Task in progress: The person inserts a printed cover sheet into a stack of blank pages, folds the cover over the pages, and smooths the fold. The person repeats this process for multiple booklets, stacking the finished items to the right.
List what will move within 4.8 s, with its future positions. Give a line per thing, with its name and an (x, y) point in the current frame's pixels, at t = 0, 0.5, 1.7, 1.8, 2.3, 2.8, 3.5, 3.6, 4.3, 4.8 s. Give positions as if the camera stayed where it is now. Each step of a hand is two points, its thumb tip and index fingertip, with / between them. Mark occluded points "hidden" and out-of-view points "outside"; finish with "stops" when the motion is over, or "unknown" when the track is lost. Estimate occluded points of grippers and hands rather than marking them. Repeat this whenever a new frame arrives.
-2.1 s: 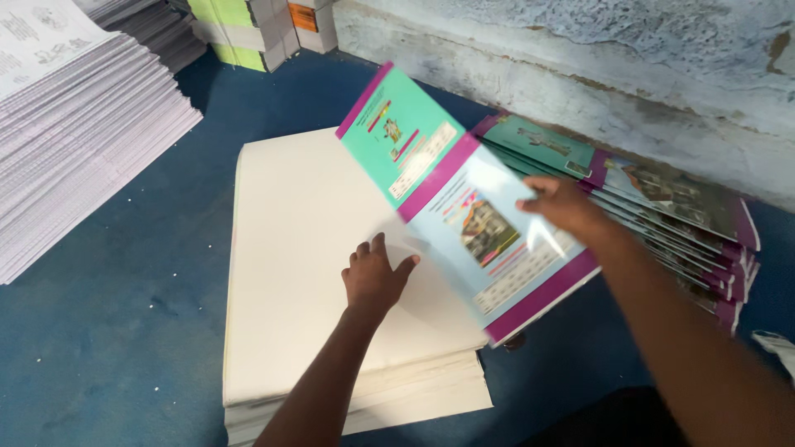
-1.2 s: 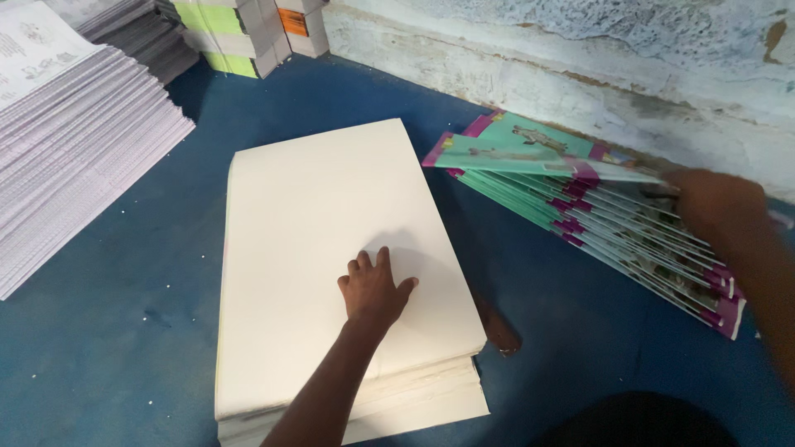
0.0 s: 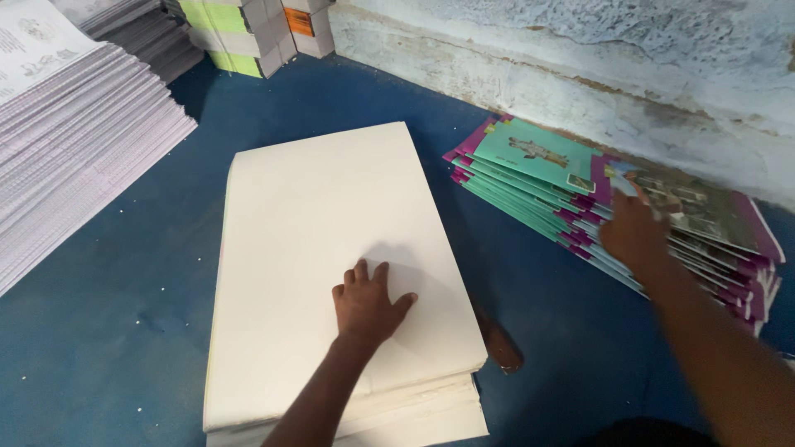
green and purple printed cover sheet: (338, 261) (338, 261) (328, 257) (329, 258) (349, 262) (362, 261) (347, 236) (338, 239) (328, 235) (329, 239)
left hand: (410, 299)/(381, 265) (319, 315)/(305, 289) (211, 323)/(201, 322) (207, 327)/(205, 323) (254, 341)/(234, 316) (294, 332)/(270, 307) (309, 289)/(318, 296) (305, 284)/(316, 295) (294, 281)/(304, 289) (300, 302)/(267, 291)
right hand: (599, 228)/(614, 197) (460, 269)/(488, 253) (449, 273)/(449, 261) (451, 275)/(453, 260) (462, 279)/(460, 237) (427, 279)/(440, 233) (347, 326)/(334, 288) (333, 334)/(321, 297) (330, 258)/(345, 209) (326, 271)/(341, 221)

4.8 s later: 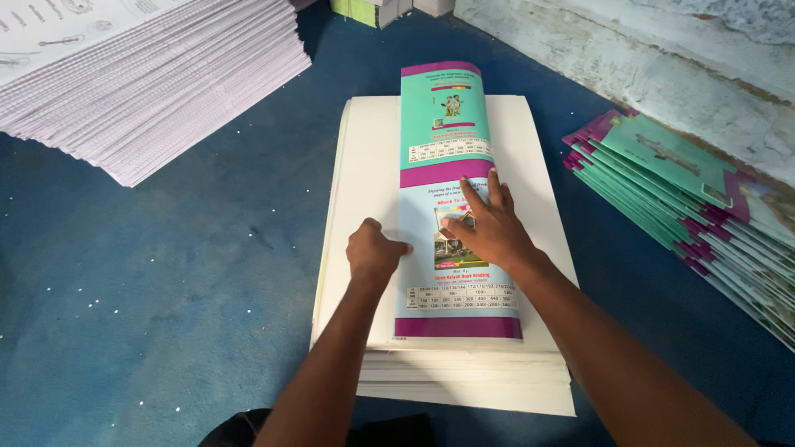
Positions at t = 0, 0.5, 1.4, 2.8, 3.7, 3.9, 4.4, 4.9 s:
brown wooden folding stick: hidden hidden hidden hidden (590, 330) (585, 301) (527, 237) (494, 249)
left hand: (411, 250)/(379, 233) (406, 254)/(379, 233) (395, 250)/(393, 221) (453, 291)/(437, 232) stops
right hand: (442, 226)/(463, 181) (438, 232)/(457, 186) (435, 233)/(454, 187) (478, 220)/(486, 186) (582, 309)/(593, 282) (584, 293)/(589, 290) (540, 247)/(530, 218) (520, 259)/(489, 236)

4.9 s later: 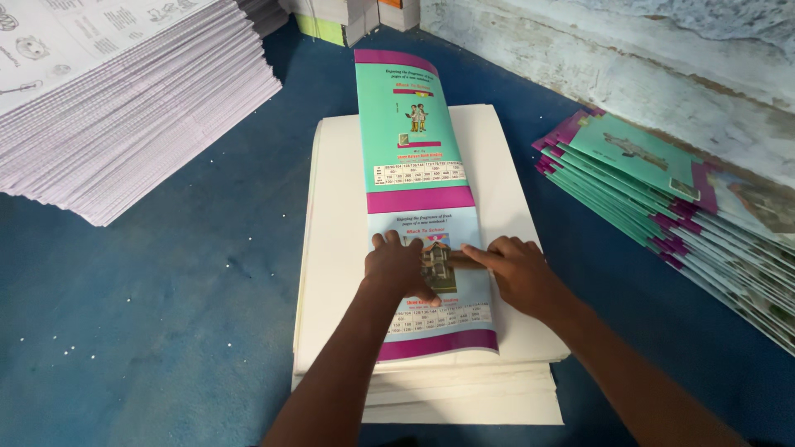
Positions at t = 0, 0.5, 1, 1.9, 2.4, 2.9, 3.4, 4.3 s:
brown wooden folding stick: (472, 261) (454, 180) (448, 130) (449, 112) (456, 162) (469, 220) (491, 293) (528, 320)
right hand: (496, 270)/(463, 250) (474, 199)/(449, 175) (464, 150)/(450, 120) (462, 127)/(451, 104) (469, 176)/(451, 158) (479, 230)/(454, 210) (507, 294)/(469, 279) (528, 329)/(501, 300)

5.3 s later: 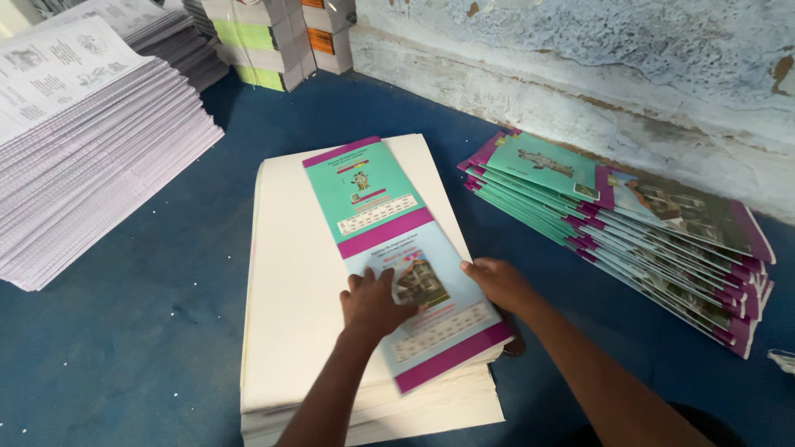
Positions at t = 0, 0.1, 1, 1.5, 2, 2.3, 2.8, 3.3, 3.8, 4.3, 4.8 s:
green and purple printed cover sheet: (395, 251) (402, 250) (516, 125) (620, 179) (629, 195) (626, 187) stops
green and purple printed cover sheet: (311, 267) (311, 267) (311, 267) (311, 267) (311, 267) (311, 267) (311, 267) (362, 261) (361, 258) (366, 253) (399, 259)
left hand: (422, 316)/(393, 273) (431, 313)/(400, 275) (420, 295)/(380, 258) (422, 307)/(388, 264) (427, 314)/(397, 270) (427, 313)/(399, 276) (387, 313)/(379, 288) (298, 340)/(263, 313) (298, 339)/(249, 313) (260, 328)/(248, 316) (320, 334)/(303, 307)
right hand: (464, 266)/(467, 275) (462, 272)/(466, 271) (600, 132)/(590, 110) (687, 211)/(673, 192) (699, 235)/(695, 225) (691, 237)/(687, 224) (540, 244)/(556, 226) (462, 305)/(487, 299) (459, 287)/(475, 265) (484, 278)/(489, 257) (492, 280)/(499, 239)

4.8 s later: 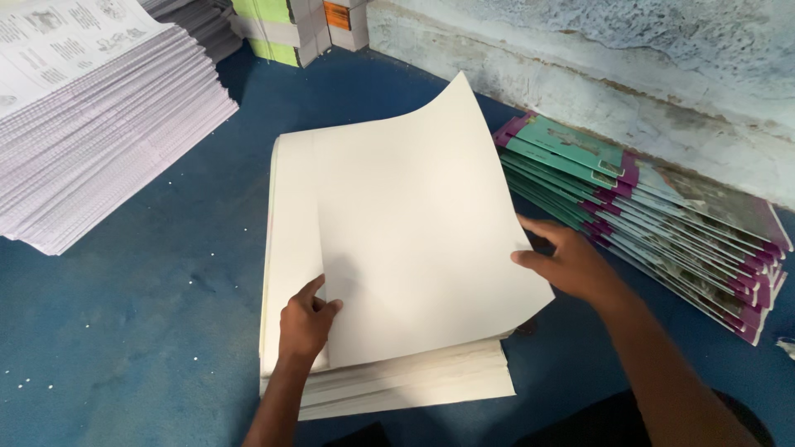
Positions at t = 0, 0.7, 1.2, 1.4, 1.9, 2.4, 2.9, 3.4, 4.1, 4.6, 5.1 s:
green and purple printed cover sheet: (416, 236) (430, 229) (398, 214) (392, 206) (387, 207) (390, 216) (388, 220) (386, 220) stops
left hand: (338, 306)/(321, 279) (350, 294)/(360, 266) (375, 255)/(367, 274) (367, 251)/(361, 267) (355, 252)/(358, 264) (356, 277)/(331, 269) (351, 278)/(329, 263) (344, 279)/(329, 265) (387, 291)/(367, 261) (386, 303)/(383, 247) (384, 303)/(381, 253)
right hand: (512, 257)/(519, 218) (430, 285)/(435, 245) (389, 311)/(386, 284) (386, 289)/(380, 262) (388, 233)/(405, 192) (388, 246)/(401, 203) (379, 248)/(395, 205) (378, 251)/(391, 206) (390, 241)/(391, 212) (390, 247)/(393, 216) (400, 244)/(406, 212)

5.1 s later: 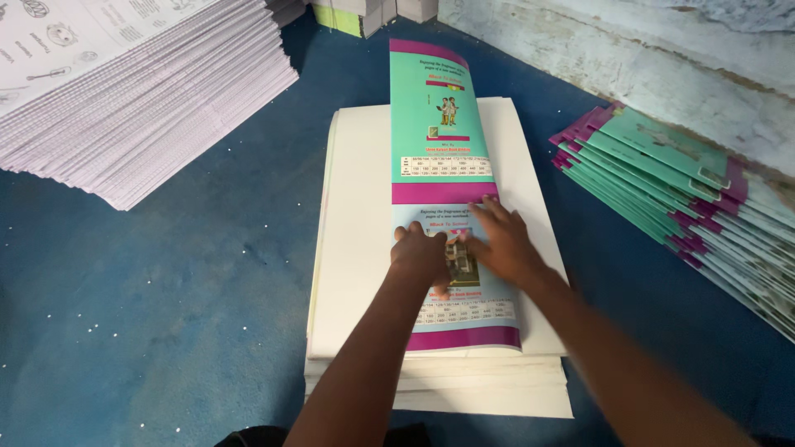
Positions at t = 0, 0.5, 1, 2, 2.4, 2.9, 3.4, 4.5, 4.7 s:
brown wooden folding stick: (598, 331) (598, 331) (593, 306) (507, 254) (490, 184) (479, 132) (475, 99) (485, 132) (491, 160)
right hand: (463, 238)/(473, 204) (584, 274)/(599, 256) (580, 297)/(586, 295) (514, 264)/(494, 242) (501, 205)/(484, 182) (491, 160)/(481, 136) (487, 128)/(488, 105) (490, 161)/(486, 139) (494, 185)/(487, 162)

